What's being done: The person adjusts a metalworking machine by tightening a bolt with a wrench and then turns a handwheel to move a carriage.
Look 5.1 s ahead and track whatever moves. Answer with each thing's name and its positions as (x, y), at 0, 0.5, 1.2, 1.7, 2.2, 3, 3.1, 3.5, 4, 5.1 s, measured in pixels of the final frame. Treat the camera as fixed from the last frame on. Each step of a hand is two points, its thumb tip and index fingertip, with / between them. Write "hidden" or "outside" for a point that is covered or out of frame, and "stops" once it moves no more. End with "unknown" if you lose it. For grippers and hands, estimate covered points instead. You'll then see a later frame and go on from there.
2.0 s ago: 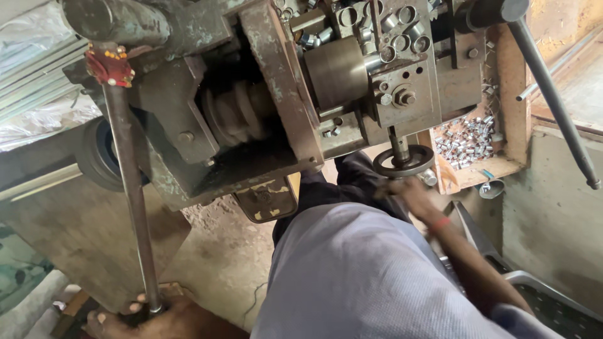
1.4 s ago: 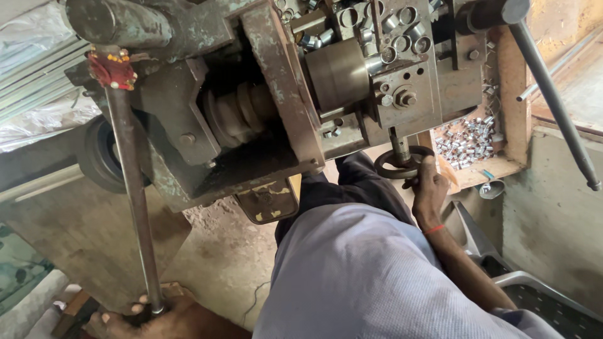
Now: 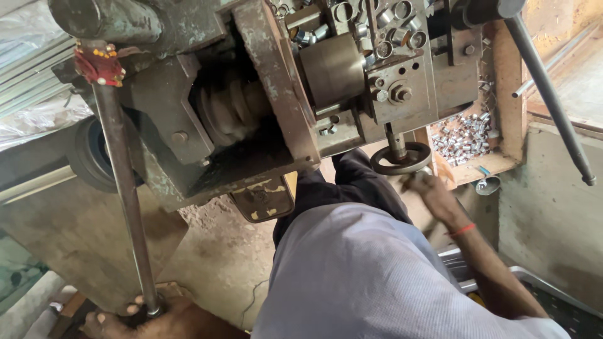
left hand: (131, 309)/(102, 320) (130, 309)/(97, 325) (129, 297)/(102, 321) (129, 303)/(103, 322) (135, 310)/(105, 324) (131, 308)/(101, 326) (133, 309)/(97, 325) (136, 307)/(103, 324) (131, 301)/(103, 321) (130, 305)/(95, 331)
right hand: (403, 179)/(399, 180) (378, 173)/(377, 163) (423, 159)/(407, 179) (444, 150)/(421, 176) (374, 171)/(377, 168) (380, 175)/(373, 169) (396, 179)/(391, 172) (394, 174)/(389, 185) (446, 153)/(418, 172) (398, 180)/(392, 178)

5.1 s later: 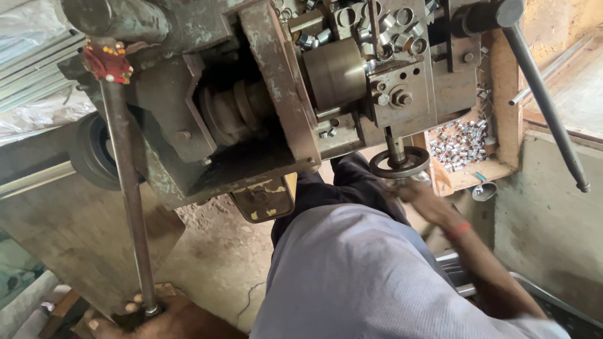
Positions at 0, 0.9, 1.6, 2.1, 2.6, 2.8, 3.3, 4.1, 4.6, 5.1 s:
left hand: (129, 297)/(93, 322) (138, 304)/(102, 318) (130, 298)/(97, 313) (130, 293)/(95, 315) (130, 299)/(97, 319) (129, 306)/(97, 321) (138, 308)/(98, 320) (131, 304)/(101, 318) (128, 302)/(93, 321) (136, 308)/(104, 323)
right hand: (397, 184)/(391, 182) (384, 178)/(382, 185) (448, 157)/(422, 179) (376, 170)/(380, 166) (394, 172)/(387, 163) (379, 175)/(373, 167) (384, 177)/(382, 184) (444, 154)/(421, 179) (409, 170)/(404, 170) (397, 169)/(391, 161)

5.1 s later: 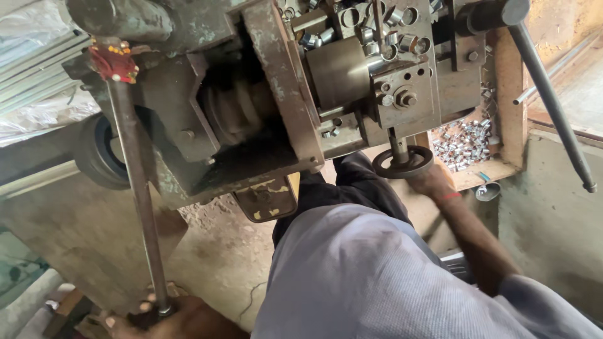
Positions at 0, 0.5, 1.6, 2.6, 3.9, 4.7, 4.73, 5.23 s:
left hand: (138, 308)/(106, 323) (131, 301)/(97, 318) (136, 292)/(99, 319) (136, 293)/(106, 323) (131, 289)/(95, 318) (131, 287)/(92, 314) (131, 289)/(93, 314) (138, 293)/(99, 321)
right hand: (399, 168)/(393, 161) (389, 174)/(386, 175) (450, 151)/(426, 180) (400, 169)/(396, 158) (445, 157)/(421, 182) (390, 191)/(384, 190) (382, 191)/(376, 188) (386, 190)/(380, 199)

